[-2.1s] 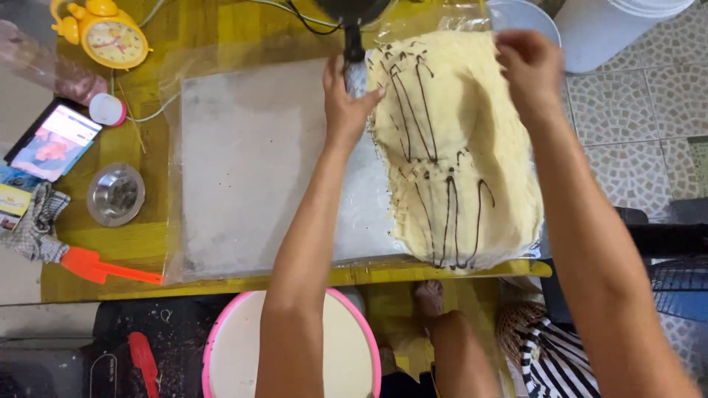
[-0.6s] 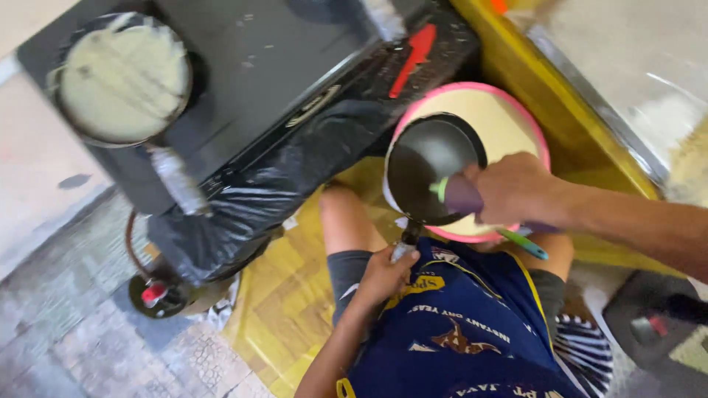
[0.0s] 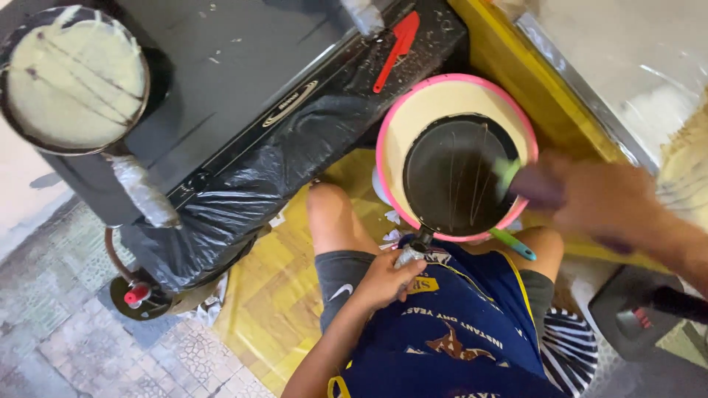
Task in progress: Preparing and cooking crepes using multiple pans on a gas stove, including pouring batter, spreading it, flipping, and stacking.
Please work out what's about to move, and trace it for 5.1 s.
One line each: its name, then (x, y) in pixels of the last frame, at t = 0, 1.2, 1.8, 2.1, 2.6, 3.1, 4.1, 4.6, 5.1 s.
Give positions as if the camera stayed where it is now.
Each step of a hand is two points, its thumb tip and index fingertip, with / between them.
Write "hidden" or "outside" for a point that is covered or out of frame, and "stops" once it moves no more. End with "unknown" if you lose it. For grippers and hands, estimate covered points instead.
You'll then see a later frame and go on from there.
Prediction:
black frying pan with wrapped handle: (460, 177) (417, 153) (437, 128) (451, 134) (440, 132) (496, 129) (531, 174) (527, 173) (470, 142)
chocolate squeeze bottle with green cap: (548, 188) (305, 115) stops
ladle with green handle: (504, 238) (504, 205) (550, 193) (534, 176) (563, 137) (553, 176) (611, 169) (608, 167) (519, 209)
left hand: (422, 260)/(410, 273) (391, 234)/(378, 252) (402, 193)/(379, 206) (419, 190)/(411, 201) (402, 207)/(409, 221) (455, 200)/(454, 217) (466, 243)/(461, 251) (458, 240)/(458, 249) (413, 208)/(393, 194)
right hand: (529, 213)/(544, 160) (518, 214)/(517, 214) (606, 231)/(604, 209) (585, 223)/(590, 198) (613, 202)/(620, 175) (613, 234)/(614, 209) (658, 251)/(665, 221) (645, 242)/(666, 214) (554, 249)/(552, 233)

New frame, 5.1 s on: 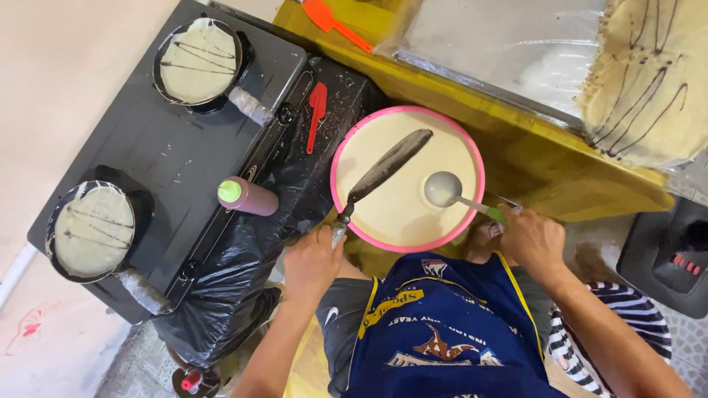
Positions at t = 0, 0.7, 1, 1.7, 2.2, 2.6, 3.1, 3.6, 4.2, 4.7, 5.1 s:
black frying pan with wrapped handle: (391, 165) (395, 171) (376, 178) (243, 69) (197, 73) (199, 63) (201, 78) stops
black frying pan with wrapped handle: (199, 62) (199, 62) (199, 62) outside (482, 72) outside outside (230, 196) (272, 223) (433, 195) (405, 191)
chocolate squeeze bottle with green cap: (248, 197) (248, 197) (248, 197) (248, 197) (248, 197) (248, 197) (248, 197) (280, 190) (325, 179) (468, 224) (472, 180)
ladle with green handle: (467, 202) (467, 225) (460, 220) (473, 231) stops
left hand: (345, 239)/(326, 232) (349, 241)/(335, 237) (367, 249)/(367, 257) (265, 126)/(274, 135) (229, 122)/(239, 126) (247, 128)/(242, 135) (408, 182)/(382, 162) (338, 272)/(329, 260) (307, 305)/(311, 318) (417, 275)/(410, 289) (386, 279)/(380, 292)
right hand: (508, 228)/(504, 214) (482, 240)/(478, 232) (448, 200)/(454, 196) (276, 46)/(270, 62) (540, 156)/(506, 152) (704, 123)/outside (694, 89)/outside (338, 196)/(337, 224) (310, 199)/(325, 154) (466, 230)/(462, 197) (442, 204)/(473, 174)

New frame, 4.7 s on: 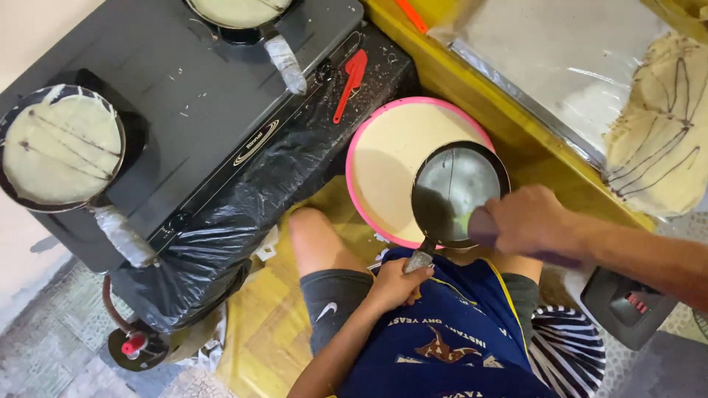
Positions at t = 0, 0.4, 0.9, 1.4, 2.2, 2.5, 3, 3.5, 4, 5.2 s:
black frying pan with wrapped handle: (460, 193) (436, 182) (85, 264) (383, 175) (405, 152) (417, 148) (404, 146) (435, 122) (454, 170) (442, 149)
chocolate squeeze bottle with green cap: (503, 229) (530, 186) (271, 151) stops
ladle with green handle: (482, 237) (482, 237) (482, 237) (468, 234) (501, 188) (476, 174) (486, 135) (478, 168) (476, 168) (510, 194)
left hand: (431, 270)/(419, 283) (406, 269)/(396, 282) (246, 336)/(246, 335) (366, 264)/(350, 277) (366, 215)/(346, 224) (379, 205)/(373, 221) (370, 221)/(376, 231) (406, 207)/(407, 221) (412, 211)/(395, 224) (376, 215)/(350, 222)
right hand: (500, 234)/(497, 202) (492, 204)/(523, 180) (263, 179)/(279, 130) (487, 245)/(491, 247) (562, 215)/(560, 207) (533, 211)/(528, 189) (538, 188)/(542, 162) (538, 222)/(538, 197) (507, 215)/(514, 198) (539, 230)/(543, 219)

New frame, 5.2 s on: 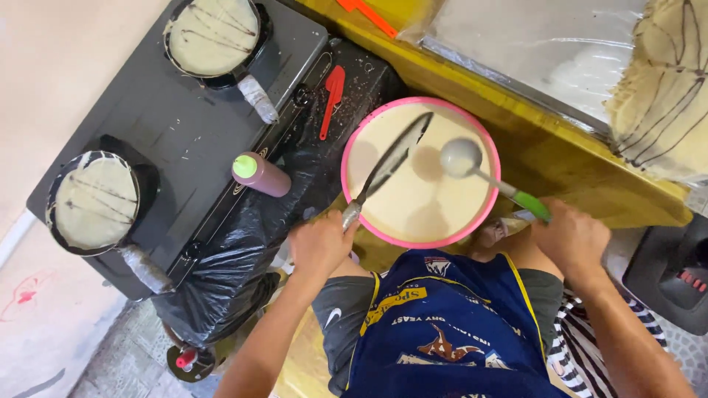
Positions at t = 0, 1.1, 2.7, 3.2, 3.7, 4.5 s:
black frying pan with wrapped handle: (398, 153) (392, 154) (102, 188) (99, 194) (97, 200) (97, 200)
black frying pan with wrapped handle: (94, 202) (94, 202) (423, 107) outside outside (197, 237)
ladle with green handle: (496, 182) (474, 228) (487, 235) stops
left hand: (358, 222)/(337, 231) (377, 230)/(362, 241) (144, 243)/(160, 243) unknown
right hand: (536, 216)/(543, 203) (478, 241)/(482, 223) (495, 208)/(463, 203) outside outside (287, 191)/(305, 142)

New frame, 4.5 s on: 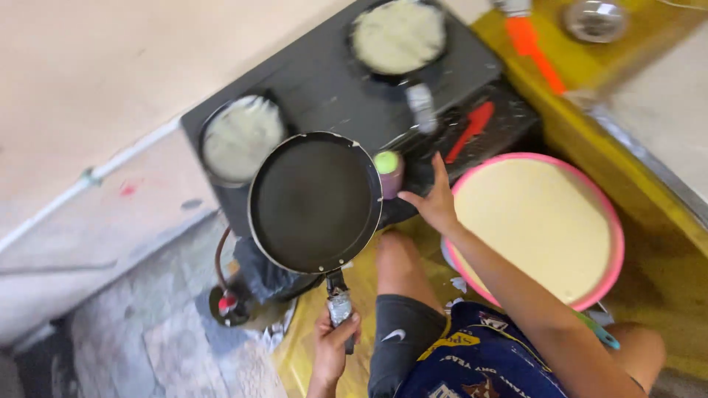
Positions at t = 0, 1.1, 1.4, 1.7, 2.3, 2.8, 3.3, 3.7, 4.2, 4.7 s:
black frying pan with wrapped handle: (315, 202) (519, 250) (467, 219) (250, 205) (333, 179) (451, 163) (674, 330) outside outside (636, 274)
chocolate squeeze bottle with green cap: (389, 174) (594, 261) (577, 232) (406, 177) (390, 178) (377, 179) stops
small red spatula: (470, 132) (470, 132) (470, 132) (470, 132) (470, 131) (513, 128) outside outside outside outside
left hand: (359, 315)/(354, 311) (474, 318)/(462, 333) (432, 303)/(426, 316) (322, 306)/(329, 318) (366, 287)/(371, 286) (435, 269)/(437, 277) (579, 359)/(558, 359) outside outside (540, 361)/(523, 363)
right hand: (402, 194)/(435, 156) (574, 289)/(591, 254) (540, 234)/(572, 201) (392, 200)/(411, 162) (453, 141)/(454, 143) (520, 140)/(528, 134) outside outside outside outside

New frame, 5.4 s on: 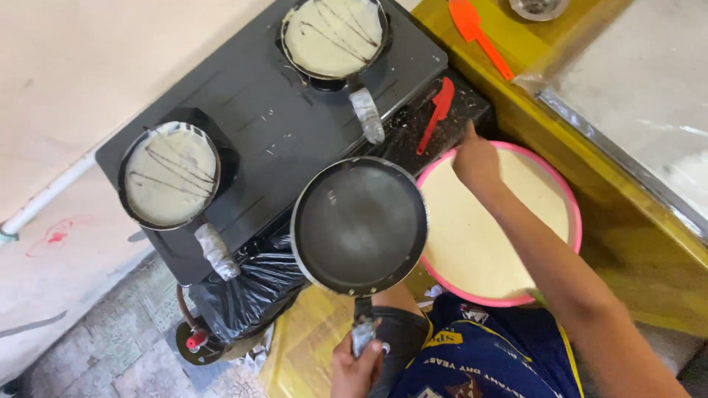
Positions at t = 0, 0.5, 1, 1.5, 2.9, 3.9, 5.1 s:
black frying pan with wrapped handle: (360, 226) (443, 226) (475, 206) (498, 204) (526, 234) (498, 212) (522, 223)
ladle with green handle: hidden (538, 281) (613, 259) (583, 257) (579, 243) (624, 262) (550, 297)
left hand: (378, 339)/(379, 325) (419, 308)/(410, 321) (423, 265)/(399, 269) (452, 255)/(444, 275) (485, 275)/(468, 289) (453, 279)/(430, 289) (439, 270)/(425, 273)
right hand: (464, 154)/(472, 125) (543, 292)/(549, 298) (672, 290)/(671, 293) (628, 294)/(639, 273) (605, 296)/(618, 278) (652, 318)/(662, 305) (555, 307)/(564, 307)

